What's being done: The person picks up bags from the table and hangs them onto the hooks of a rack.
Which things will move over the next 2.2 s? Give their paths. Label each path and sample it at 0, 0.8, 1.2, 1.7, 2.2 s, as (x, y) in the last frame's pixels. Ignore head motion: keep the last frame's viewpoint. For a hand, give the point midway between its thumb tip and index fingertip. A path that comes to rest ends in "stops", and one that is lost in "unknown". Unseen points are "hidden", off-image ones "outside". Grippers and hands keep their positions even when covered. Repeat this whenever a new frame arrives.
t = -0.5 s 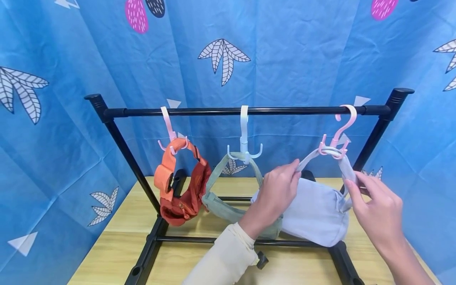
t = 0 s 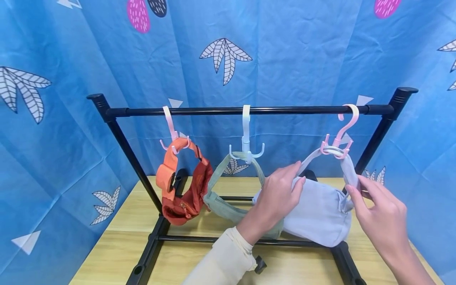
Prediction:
left hand: (301, 169) (296, 173) (296, 182) (286, 187) unknown
right hand: (348, 184) (345, 188) (343, 189) (341, 191) unknown

